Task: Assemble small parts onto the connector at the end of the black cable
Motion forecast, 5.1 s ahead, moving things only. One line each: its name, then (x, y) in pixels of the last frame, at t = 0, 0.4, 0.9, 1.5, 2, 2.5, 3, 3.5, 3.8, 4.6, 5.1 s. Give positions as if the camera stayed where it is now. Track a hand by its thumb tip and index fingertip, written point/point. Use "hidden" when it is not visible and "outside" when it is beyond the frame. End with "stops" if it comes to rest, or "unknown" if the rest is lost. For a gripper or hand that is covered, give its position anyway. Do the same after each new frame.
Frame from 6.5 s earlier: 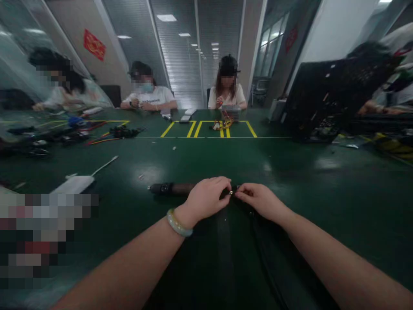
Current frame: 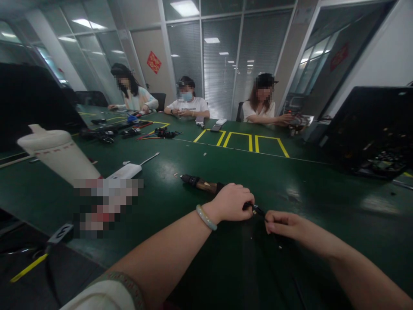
left hand: (253, 211)/(251, 207) (254, 209)/(252, 206) (255, 206)/(255, 201) (246, 208)/(247, 195) (252, 212)/(253, 206) (257, 209)/(257, 206) (255, 208)/(254, 206) (256, 210)/(257, 207) stops
right hand: (268, 224)/(273, 233) (269, 205)/(265, 210) (266, 209)/(267, 210) (265, 212)/(266, 214) (264, 224)/(264, 225) (264, 211)/(265, 213) stops

